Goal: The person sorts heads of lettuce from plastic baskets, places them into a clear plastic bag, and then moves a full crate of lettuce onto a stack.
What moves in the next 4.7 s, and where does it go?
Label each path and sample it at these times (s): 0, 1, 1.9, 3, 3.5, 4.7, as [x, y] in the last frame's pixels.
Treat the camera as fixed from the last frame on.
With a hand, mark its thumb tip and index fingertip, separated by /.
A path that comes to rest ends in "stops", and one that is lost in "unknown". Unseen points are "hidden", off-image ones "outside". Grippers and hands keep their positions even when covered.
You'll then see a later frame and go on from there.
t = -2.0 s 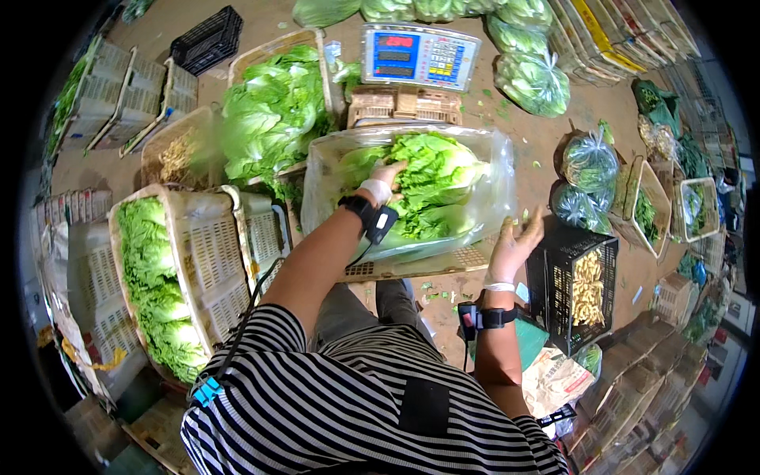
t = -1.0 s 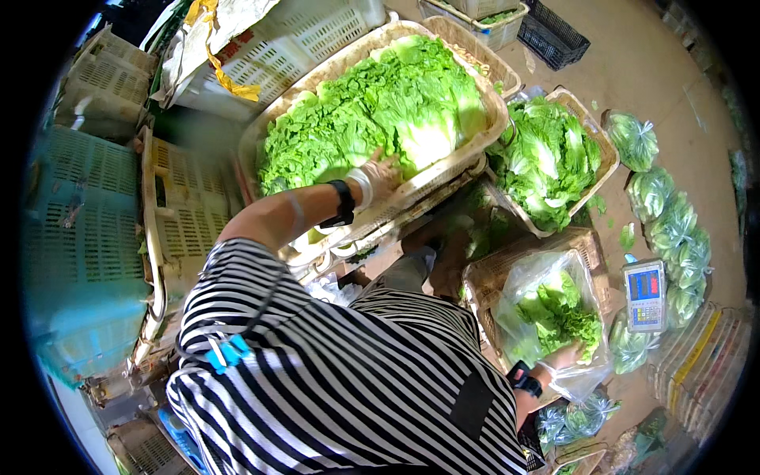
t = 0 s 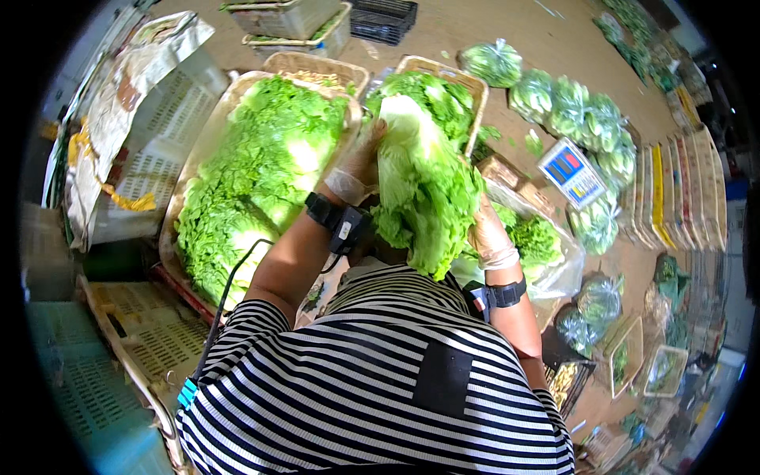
head of green lettuce: [425, 184] [394, 178] [532, 227] [535, 229] [554, 243] [577, 270]
large clear plastic bag: [534, 247] [534, 247] [519, 266] [521, 264] [512, 268] [444, 254]
left hand: [380, 119]/[407, 120] [366, 128]/[389, 131] [507, 223]/[511, 201] [484, 204]/[488, 204] [483, 227]/[486, 204] [400, 203]/[398, 191]
right hand: [460, 198]/[455, 162] [413, 138]/[429, 110] [496, 283]/[507, 280] [500, 321]/[501, 317] [527, 304]/[531, 302] [646, 423]/[648, 425]

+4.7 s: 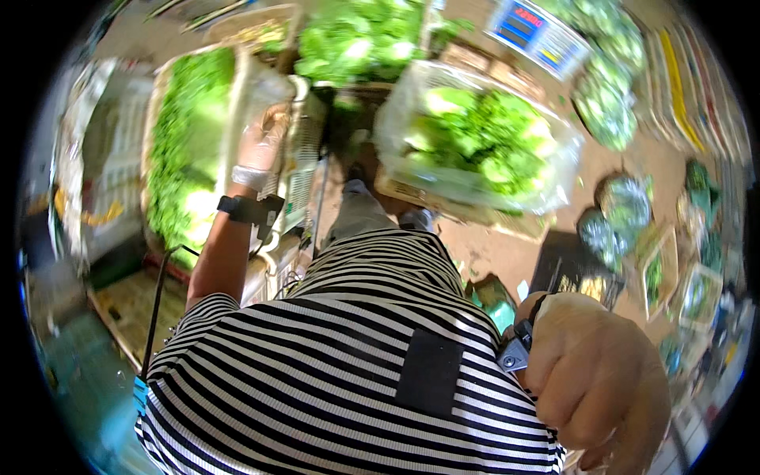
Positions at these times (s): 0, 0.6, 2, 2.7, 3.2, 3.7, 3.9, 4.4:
head of green lettuce: hidden [207, 161] [268, 107] [267, 90] [259, 59] [271, 93] [268, 103] [274, 106]
left hand: [287, 119]/[287, 108] [216, 217]/[218, 195] [201, 83]/[224, 55] [153, 104]/[174, 75] [192, 70]/[219, 43] [182, 103]/[226, 55] [173, 111]/[225, 61] [201, 100]/[229, 68]
right hand: outside [184, 140]/[179, 154] [211, 76]/[216, 56] [266, 66]/[274, 73] [265, 104]/[245, 45] [199, 60]/[215, 41] [199, 60]/[210, 47] [198, 76]/[235, 47]

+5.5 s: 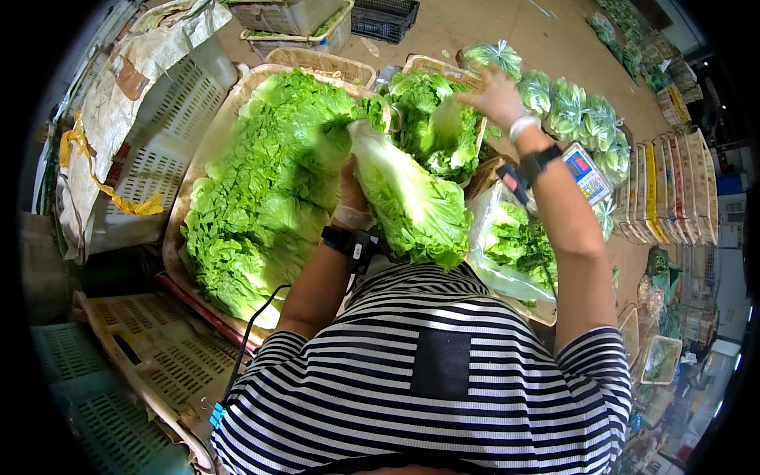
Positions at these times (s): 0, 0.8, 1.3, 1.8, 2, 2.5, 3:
head of green lettuce: [412, 196] [470, 162] [473, 193] [433, 190] [428, 182] [546, 233] [528, 230]
large clear plastic bag: [513, 243] [513, 243] [513, 243] [513, 243] [513, 243] [539, 245] [554, 229]
loose lettuce leaf: hidden hidden [502, 193] [507, 100] [469, 99] hidden hidden
left hand: [347, 154]/[380, 143] [433, 138]/[463, 133] [459, 173]/[465, 155] [405, 153]/[452, 162] [395, 157]/[429, 157] [483, 208]/[455, 204] [494, 187]/[494, 192]
right hand: [459, 96]/[473, 70] [535, 197]/[535, 173] [474, 145]/[486, 135] [488, 72]/[490, 57] [465, 124]/[482, 90] [538, 253]/[560, 225] [532, 233]/[525, 210]

